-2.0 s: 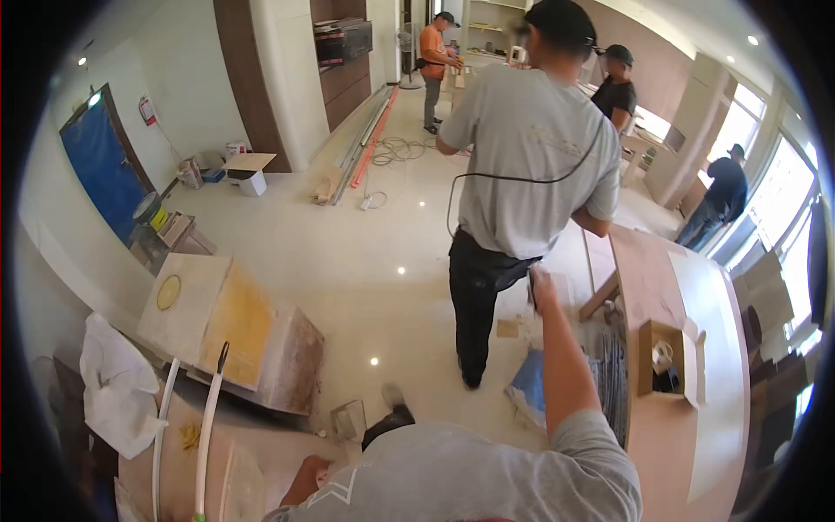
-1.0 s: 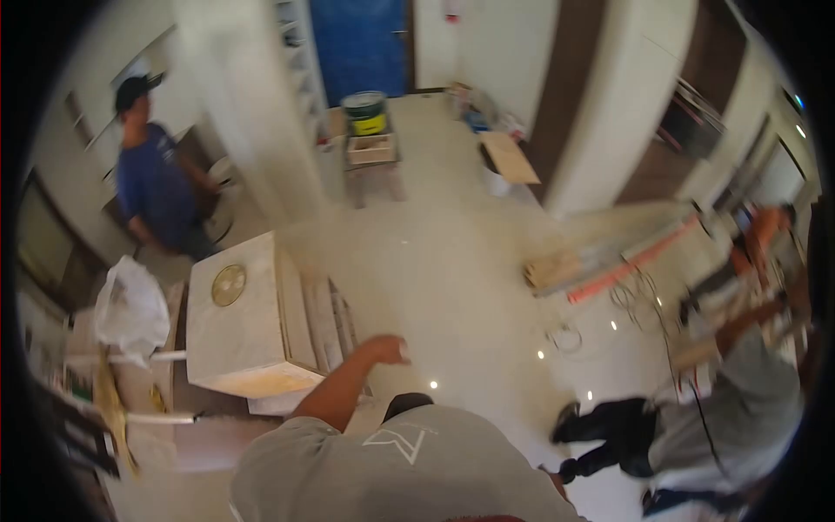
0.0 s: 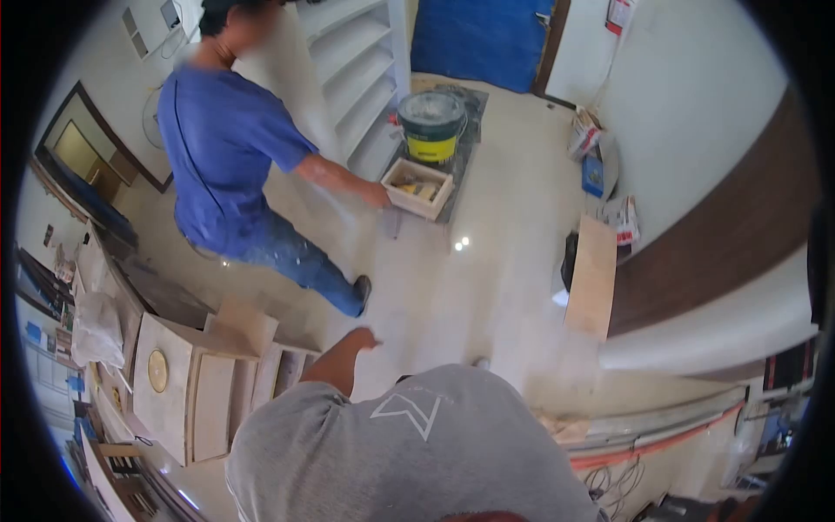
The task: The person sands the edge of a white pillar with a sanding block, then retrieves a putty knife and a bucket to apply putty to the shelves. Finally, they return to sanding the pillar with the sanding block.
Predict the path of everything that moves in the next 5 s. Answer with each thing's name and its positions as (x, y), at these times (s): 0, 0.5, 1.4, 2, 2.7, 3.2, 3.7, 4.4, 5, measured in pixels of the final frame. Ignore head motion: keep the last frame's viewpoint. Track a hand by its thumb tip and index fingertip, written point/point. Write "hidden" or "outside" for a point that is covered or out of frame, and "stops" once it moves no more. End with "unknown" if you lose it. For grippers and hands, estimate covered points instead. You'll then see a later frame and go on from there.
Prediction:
black sandpaper sanding block: (534, 404) (594, 243) (556, 117) (457, 94) (452, 104) (451, 102) (455, 83) (475, 69) (501, 82)
green lidded bucket with yellow label: (432, 125) (432, 125) (430, 118) (426, 123) (425, 133) (427, 131) (437, 110) (448, 86) (446, 86)
left hand: (384, 347)/(366, 348) (446, 253)/(432, 260) (448, 114)/(437, 127) (447, 115)/(443, 129) (442, 128)/(444, 137) (443, 110)/(443, 128) (457, 90)/(458, 106) (461, 71)/(450, 85) (557, 205)/(559, 222)
right hand: (523, 446)/(525, 458) (588, 228)/(591, 242) (555, 117)/(552, 121) (448, 95)/(454, 99) (443, 106)/(451, 110) (442, 105)/(447, 111) (448, 85)/(453, 90) (463, 68)/(463, 74) (488, 74)/(493, 85)

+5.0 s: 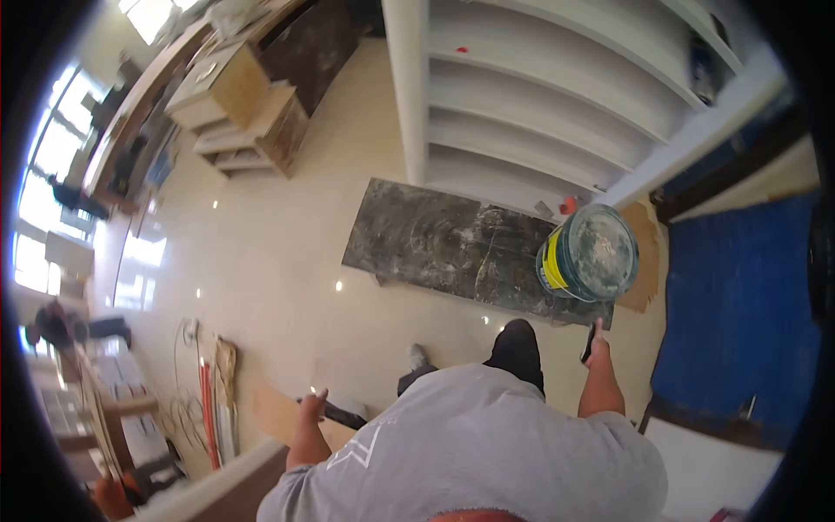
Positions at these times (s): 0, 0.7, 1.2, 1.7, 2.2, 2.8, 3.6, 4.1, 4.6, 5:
black sandpaper sanding block: (588, 343) (610, 164) outside hidden hidden hidden hidden hidden hidden hidden
left hand: (329, 393)/(317, 392) (383, 222)/(371, 215) unknown
right hand: (599, 317)/(584, 329) (634, 157)/(621, 153) unknown

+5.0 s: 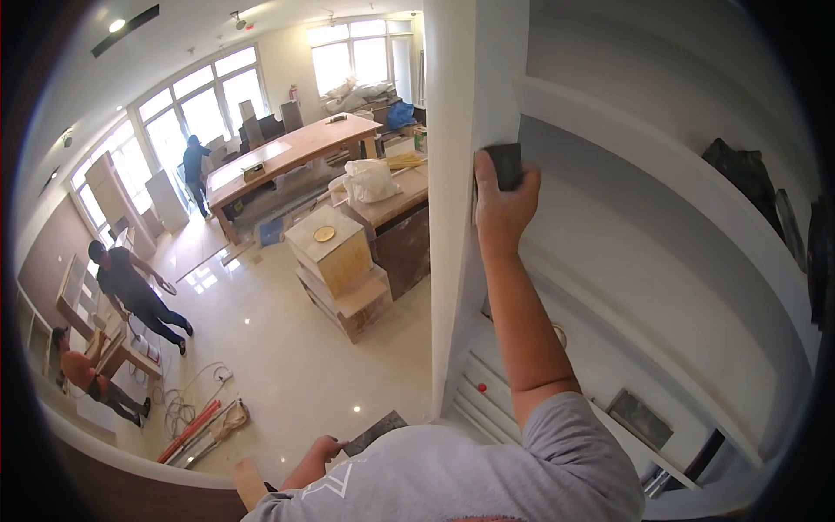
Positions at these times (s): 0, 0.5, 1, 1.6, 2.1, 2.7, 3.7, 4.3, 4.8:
black sandpaper sanding block: (502, 167) (506, 137) (500, 170) (498, 176) (503, 148) (497, 182) (501, 187) (502, 188) (500, 147)
right hand: (477, 147)/(508, 158) (481, 132)/(513, 141) (478, 160)/(508, 164) (474, 167)/(503, 169) (479, 143)/(508, 149) (474, 174)/(504, 176) (481, 180)/(506, 181) (483, 169)/(513, 171) (478, 144)/(513, 140)

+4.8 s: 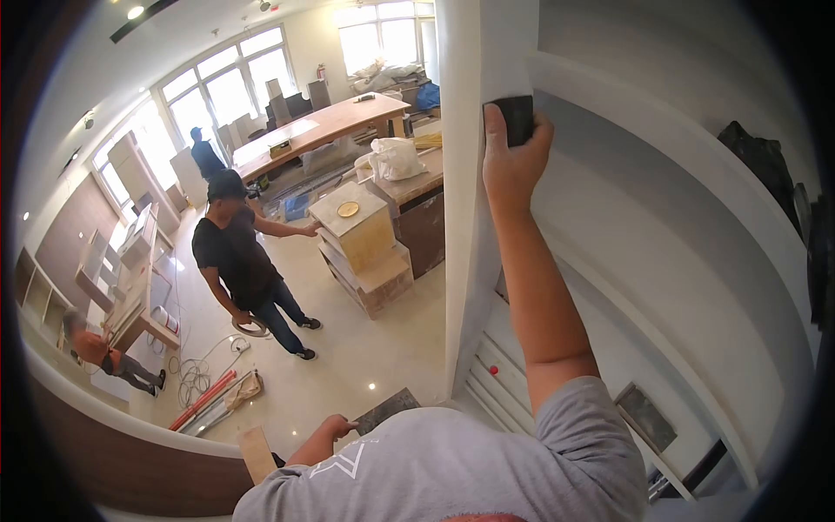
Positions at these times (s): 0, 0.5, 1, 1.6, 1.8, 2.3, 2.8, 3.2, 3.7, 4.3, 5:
black sandpaper sanding block: (513, 120) (507, 160) (510, 144) (507, 171) (511, 146) (508, 158) (510, 136) (511, 151) (510, 179) (504, 184) (509, 172)
left hand: (361, 424)/(346, 429) (368, 424)/(354, 431) (380, 444)/(365, 452) (381, 452)/(366, 461) (378, 452)/(363, 462) (383, 444)/(369, 452) (373, 437)/(358, 444) (359, 428)/(345, 434) (352, 432)/(339, 433) stops
right hand: (490, 116)/(526, 114) (484, 148)/(519, 151) (486, 135)/(520, 137) (482, 164)/(515, 162) (487, 139)/(521, 141) (483, 152)/(513, 154) (486, 131)/(521, 135) (486, 142)/(522, 143) (488, 171)/(524, 171) (486, 171)/(520, 172) (488, 162)/(523, 161)

